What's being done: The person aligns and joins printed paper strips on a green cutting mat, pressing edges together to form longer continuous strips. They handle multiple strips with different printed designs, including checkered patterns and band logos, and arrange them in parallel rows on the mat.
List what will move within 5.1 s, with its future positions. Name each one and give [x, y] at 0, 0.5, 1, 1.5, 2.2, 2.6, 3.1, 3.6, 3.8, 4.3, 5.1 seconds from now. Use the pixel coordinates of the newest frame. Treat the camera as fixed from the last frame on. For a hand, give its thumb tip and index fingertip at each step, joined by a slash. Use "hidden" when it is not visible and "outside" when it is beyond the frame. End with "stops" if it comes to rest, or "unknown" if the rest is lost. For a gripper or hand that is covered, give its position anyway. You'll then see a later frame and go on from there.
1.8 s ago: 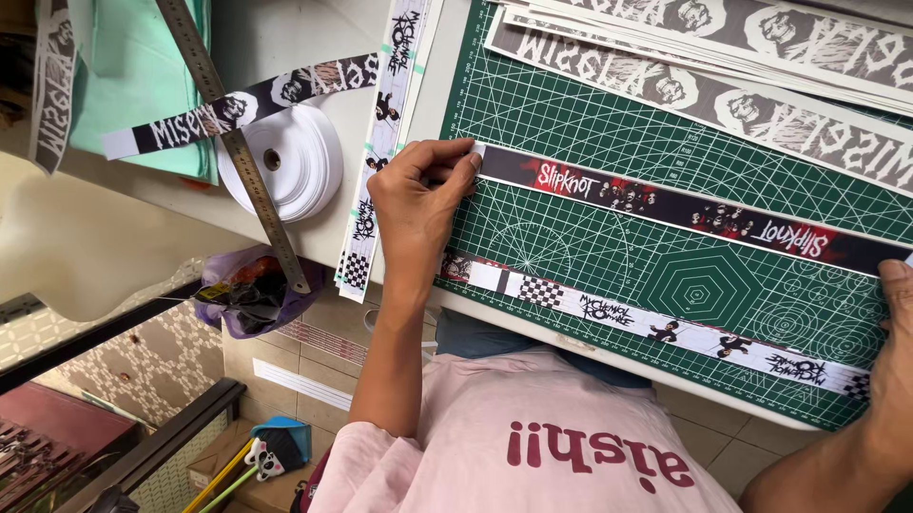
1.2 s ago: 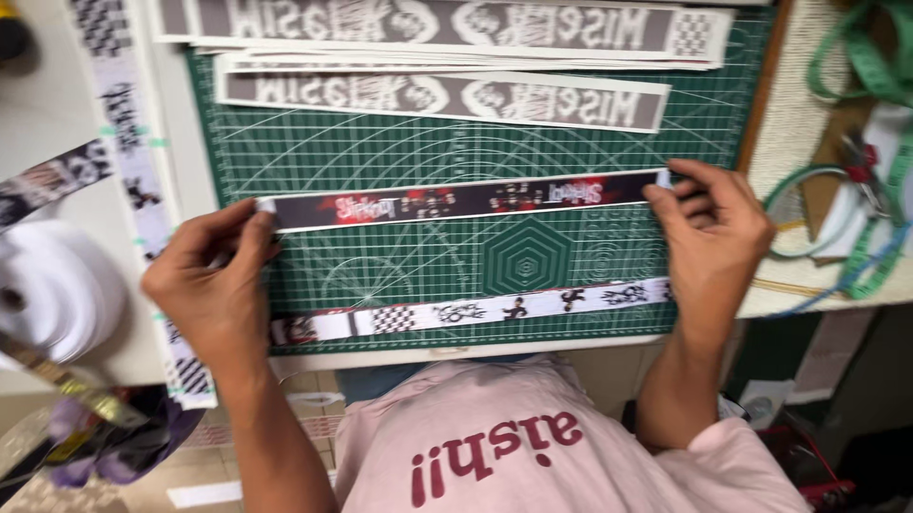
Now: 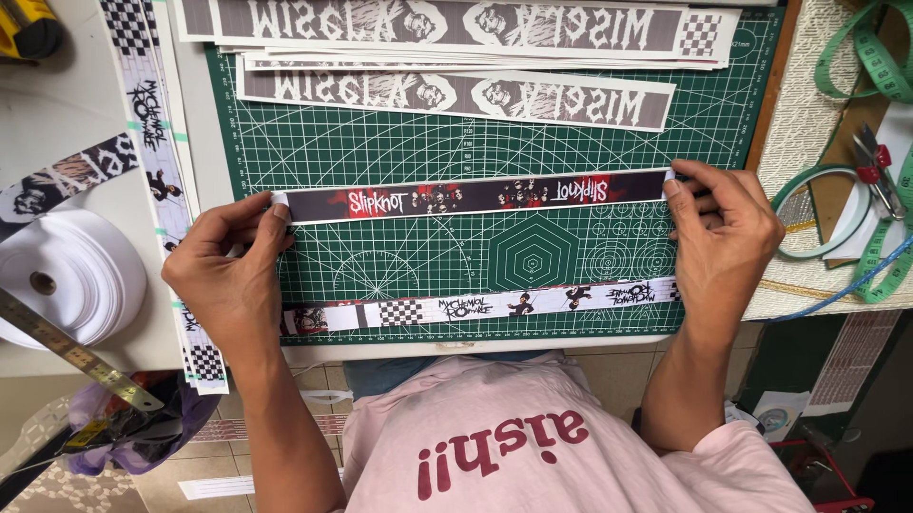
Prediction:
left hand: [278, 201]/[265, 191] [279, 205]/[265, 195] [282, 215]/[270, 198] [285, 204]/[272, 193] [287, 198]/[274, 188] [287, 200]/[274, 190] [280, 211]/[253, 185] [524, 302]/[472, 210] [529, 323]/[481, 213] [531, 331]/[488, 212] [530, 331]/[485, 210]
right hand: [668, 184]/[682, 159] [681, 182]/[692, 169] [694, 177]/[696, 172] [661, 201]/[683, 168] [662, 191]/[681, 161] [662, 185]/[677, 162] [662, 178]/[680, 154] [671, 171]/[683, 149] [599, 181]/[598, 164] [505, 178]/[501, 163] [504, 183]/[502, 167]

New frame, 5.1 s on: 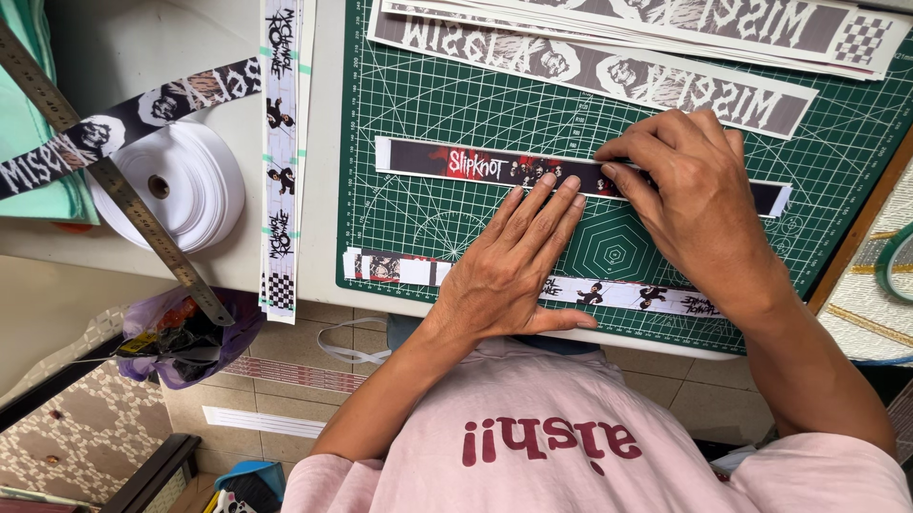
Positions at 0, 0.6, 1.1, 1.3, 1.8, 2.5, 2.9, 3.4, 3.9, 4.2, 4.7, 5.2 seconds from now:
left hand: [599, 329]/[577, 199] [600, 329]/[574, 197] [600, 324]/[573, 197] [600, 324]/[574, 196] [600, 323]/[574, 195] [599, 310]/[571, 190] [599, 312]/[571, 190] [598, 315]/[572, 191] [600, 315]/[572, 193] [598, 314]/[571, 191] [603, 307]/[574, 189] [602, 302]/[574, 190]
right hand: [605, 175]/[606, 158] [604, 176]/[606, 158] [603, 184]/[610, 161] [600, 183]/[609, 164] [603, 183]/[610, 159] [784, 182]/[792, 166] [760, 224]/[772, 206] [729, 235]/[748, 203] [729, 236]/[752, 201] [752, 222]/[773, 194] [750, 198]/[780, 175] [760, 203]/[769, 186]

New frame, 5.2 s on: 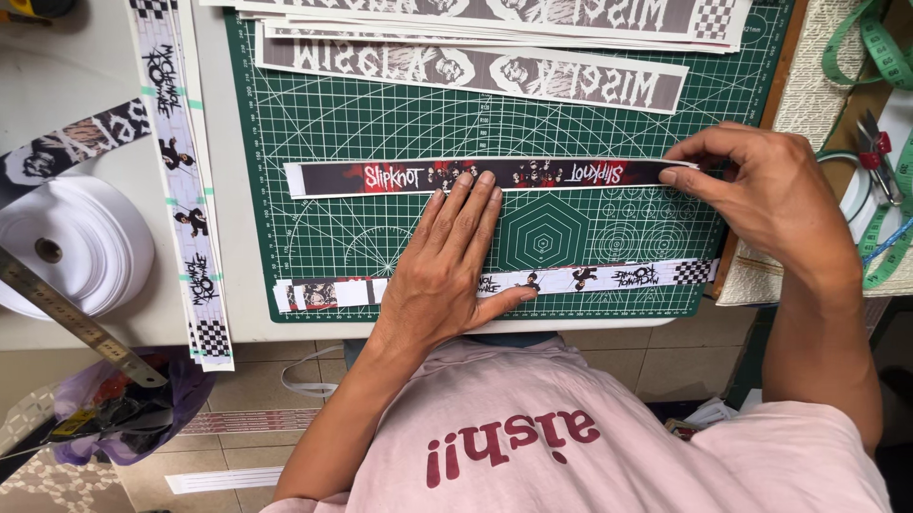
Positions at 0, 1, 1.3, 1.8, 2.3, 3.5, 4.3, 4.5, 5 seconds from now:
left hand: [540, 297]/[494, 192] [538, 295]/[493, 190] [539, 296]/[492, 192] [540, 294]/[493, 192] [539, 291]/[495, 192] [541, 286]/[488, 195] [411, 260]/[353, 189] [372, 251]/[314, 194] [323, 219]/[302, 190]
right hand: [670, 177]/[675, 160] [677, 172]/[677, 154] [680, 173]/[680, 155] [679, 172]/[679, 154] [690, 166]/[702, 152] [551, 221]/[525, 181] stops

